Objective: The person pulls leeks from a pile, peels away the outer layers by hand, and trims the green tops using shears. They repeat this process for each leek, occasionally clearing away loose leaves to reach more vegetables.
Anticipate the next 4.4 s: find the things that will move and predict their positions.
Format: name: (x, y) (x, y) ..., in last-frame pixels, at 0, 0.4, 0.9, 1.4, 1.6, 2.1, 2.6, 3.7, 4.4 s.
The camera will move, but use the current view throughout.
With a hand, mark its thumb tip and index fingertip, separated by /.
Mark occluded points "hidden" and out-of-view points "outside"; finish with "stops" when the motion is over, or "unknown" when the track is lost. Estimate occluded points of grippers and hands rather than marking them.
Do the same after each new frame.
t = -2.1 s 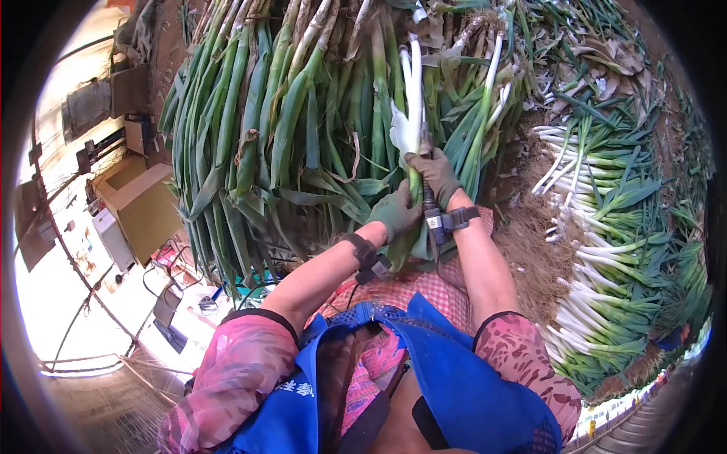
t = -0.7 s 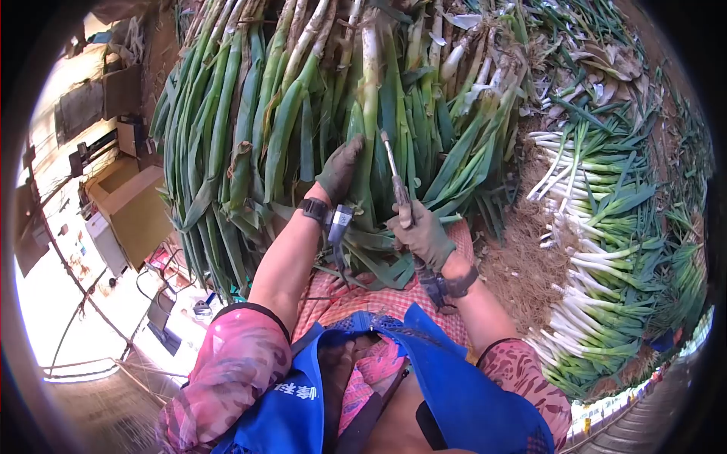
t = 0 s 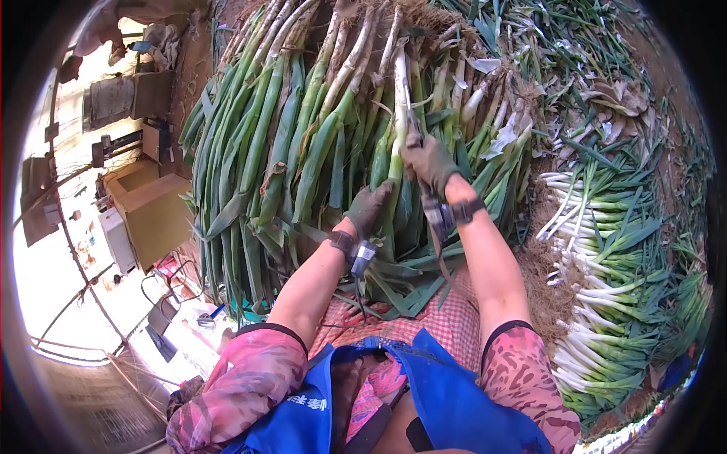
metal air nozzle tool with hose: (413, 134) (411, 232) (411, 123) (487, 171) (560, 182) (462, 180) (433, 217) (432, 130) (433, 130)
thick leek: (399, 142) (399, 150) (402, 157) (462, 193) (532, 193) hidden hidden hidden hidden
slender leek: hidden hidden hidden (419, 120) (419, 120) (436, 126) (414, 151) (412, 167) (417, 174)
left hand: (391, 184)/(395, 187) (385, 178)/(393, 184) (391, 181)/(396, 187) (425, 206)/(424, 203) (396, 167)/(380, 142) (444, 165)/(420, 156) (410, 195)/(412, 198) (388, 193)/(404, 216) (395, 205)/(417, 220)
right hand: (401, 155)/(409, 157) (408, 253)/(416, 248) (400, 141)/(411, 143) (472, 168)/(470, 162) (551, 166)/(545, 163) (446, 182)/(447, 184) (427, 239)/(425, 239) (419, 149)/(421, 159) (422, 145)/(429, 149)

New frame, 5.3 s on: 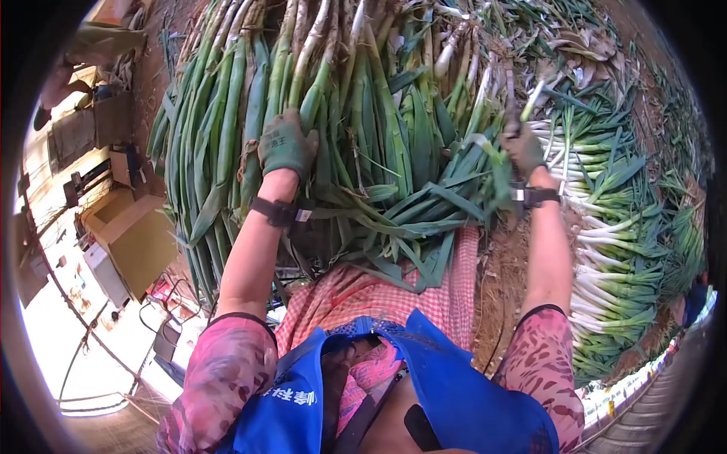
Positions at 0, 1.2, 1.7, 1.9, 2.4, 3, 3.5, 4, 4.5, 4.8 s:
metal air nozzle tool with hose: (512, 119) (380, 184) (352, 72) (375, 124) (518, 141) (372, 206) (390, 141) (398, 159) (408, 111) (429, 122)
thin leek: hidden (357, 129) (355, 126) (374, 147) (512, 154) hidden hidden hidden hidden hidden
curved leek: hidden hidden (298, 90) (298, 90) (310, 92) (343, 123) (365, 131) (373, 141) (378, 148) (418, 150)
left hand: (314, 133)/(296, 121) (366, 175)/(365, 173) (357, 183)/(363, 178) (389, 217)/(388, 220) (314, 118)/(296, 106) (344, 154)/(326, 146) (365, 177)/(354, 175) (376, 187)/(367, 169) (382, 195)/(377, 181) (417, 210)/(416, 189)
right hand: (500, 133)/(508, 131) (372, 208)/(382, 204) (350, 99)/(354, 100) (369, 143)/(380, 135) (507, 156)/(515, 151) (366, 237)/(378, 233) (376, 157)/(383, 158) (384, 174)/(390, 175) (396, 128)/(398, 132) (416, 131)/(411, 132)

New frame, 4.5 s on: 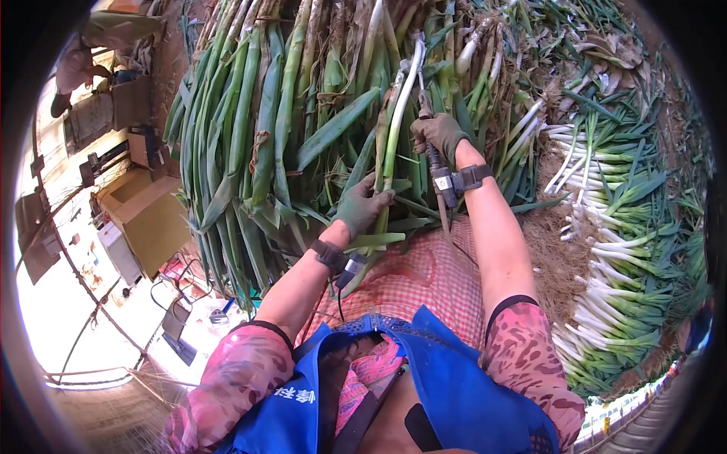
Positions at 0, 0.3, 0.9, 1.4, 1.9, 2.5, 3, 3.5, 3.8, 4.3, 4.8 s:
metal air nozzle tool with hose: (425, 108) (446, 122) (573, 139) (432, 162) (440, 174) (450, 173) (437, 158) (431, 176) (431, 176) (424, 198) (374, 198)
curved leek: (392, 145) (432, 150) (558, 145) hidden hidden hidden hidden hidden hidden hidden hidden
bunch of unpeeled leeks: hidden hidden (311, 78) (310, 80) (305, 70) (338, 61) (333, 84) (356, 102) (356, 102) hidden hidden
large pale green leek: hidden hidden hidden hidden hidden hidden (323, 65) (347, 106) (324, 122) (326, 111) (342, 114)
left hand: (393, 193)/(390, 178) (427, 212)/(429, 190) (302, 87)/(286, 78) (322, 81)/(304, 62) (314, 58)/(291, 35) (357, 48)/(327, 50) (310, 76)/(311, 86) (331, 165)/(321, 168) (327, 154)/(290, 127) (324, 138)/(323, 132) (344, 134)/(345, 137)
right hand: (412, 125)/(414, 129) (431, 130)/(427, 131) (559, 151)/(567, 155) (419, 183)/(429, 180) (425, 195)/(436, 191) (436, 194)/(443, 189) (423, 180)/(432, 175) (420, 196)/(429, 192) (418, 203)/(426, 197) (406, 227)/(417, 221) (363, 232)/(379, 225)

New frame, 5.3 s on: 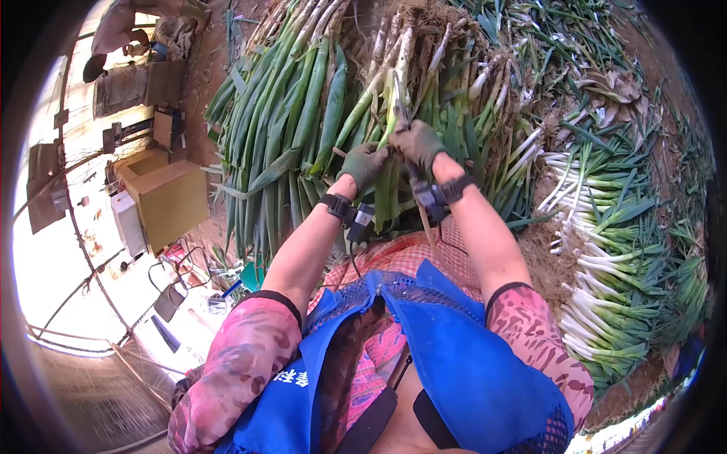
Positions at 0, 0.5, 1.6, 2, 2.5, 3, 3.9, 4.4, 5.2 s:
metal air nozzle tool with hose: (401, 116) (409, 128) (413, 131) (399, 163) (396, 134) (389, 127) (392, 89) (384, 57) (397, 156)
large pale green leek: (391, 125) (392, 122) (302, 78) (304, 88) stops
thick straight leek: hidden hidden (358, 100) (357, 105) (367, 110) (363, 106) (357, 96) (335, 90) (334, 88)
left hand: (389, 148)/(383, 151) (390, 146)/(385, 150) (296, 89)/(290, 86) (356, 122)/(350, 114) (369, 129)/(373, 123) (368, 130)/(362, 115) (361, 141)/(356, 127) (336, 129)/(349, 123) (367, 139)/(356, 131)
right hand: (389, 134)/(401, 142) (398, 148)/(402, 147) (401, 151)/(409, 152) (389, 183)/(397, 184) (381, 165)/(392, 164) (378, 154)/(384, 152) (384, 104)/(382, 103) (389, 77)/(383, 79) (388, 181)/(399, 182)

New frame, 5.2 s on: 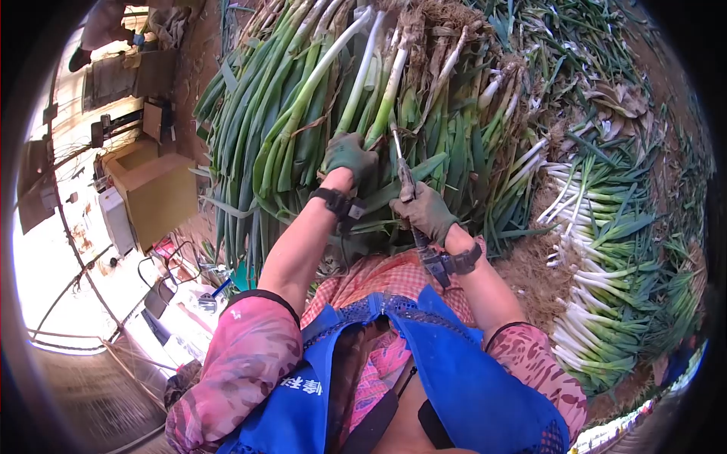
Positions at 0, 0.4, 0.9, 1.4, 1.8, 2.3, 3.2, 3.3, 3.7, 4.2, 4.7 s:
metal air nozzle tool with hose: (404, 176) (397, 186) (400, 109) (396, 82) (403, 120) (453, 104) (504, 112) (494, 113) (519, 194) (497, 267) (463, 267)
large pale green leek: (304, 94) (304, 94) (304, 94) (304, 94) (304, 94) (330, 86) (367, 86) (396, 85) (496, 103) (670, 230) (585, 229)
thick straight leek: (346, 119) (346, 119) (346, 119) (346, 119) (346, 119) (346, 119) (389, 93) (423, 91) (545, 135) (681, 248) (598, 235)
long leafy leek: (381, 119) (373, 121) (376, 128) (374, 125) (392, 140) (439, 127) (480, 136) (468, 133) (484, 123) (675, 230) (582, 234)
left hand: (371, 153)/(358, 143) (366, 120)/(365, 121) (373, 160)/(368, 152) (369, 157)/(370, 158) (375, 155)/(374, 157) (344, 104)/(324, 83) (397, 81)/(395, 92) (418, 84)/(421, 96) (509, 96)/(501, 98) unknown
right hand: (393, 204)/(404, 203) (387, 215)/(399, 211) (387, 141)/(392, 137) (384, 103)/(384, 101) (392, 144)/(389, 139) (431, 121)/(442, 117) (475, 124)/(479, 122) (470, 125)/(470, 121) (500, 207)/(495, 202) (493, 275)/(490, 273) (459, 271)/(464, 268)

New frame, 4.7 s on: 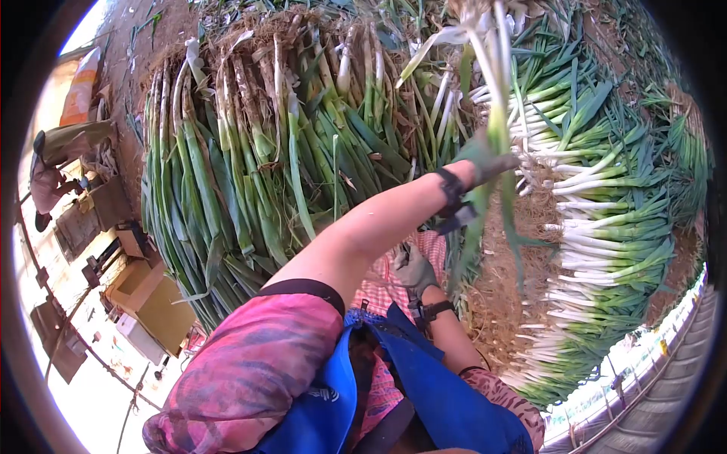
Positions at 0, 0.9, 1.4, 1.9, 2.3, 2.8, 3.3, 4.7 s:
metal air nozzle tool with hose: (403, 252) (282, 205) (289, 154) (286, 168) (290, 133) (298, 120) (461, 60) (290, 213)
slim leek with dry skin: hidden (255, 152) (270, 161) (275, 164) (277, 160) (279, 159) (453, 78) hidden
straight leek: hidden hidden (259, 142) (259, 142) (259, 142) (259, 142) (259, 142) (258, 168)
left hand: (513, 163)/(485, 141) (253, 180)/(253, 179) (259, 184)/(261, 186) (263, 186)/(262, 188) (265, 188)/(261, 191) (267, 188)/(280, 193) (255, 169)/(236, 167) (284, 207)/(275, 205)
right hand: (399, 259)/(407, 251) (281, 233)/(287, 224) (280, 179)/(289, 177) (276, 188)/(283, 184) (280, 151)/(286, 152) (286, 143)/(292, 145) (443, 86)/(449, 65) (291, 228)/(302, 221)

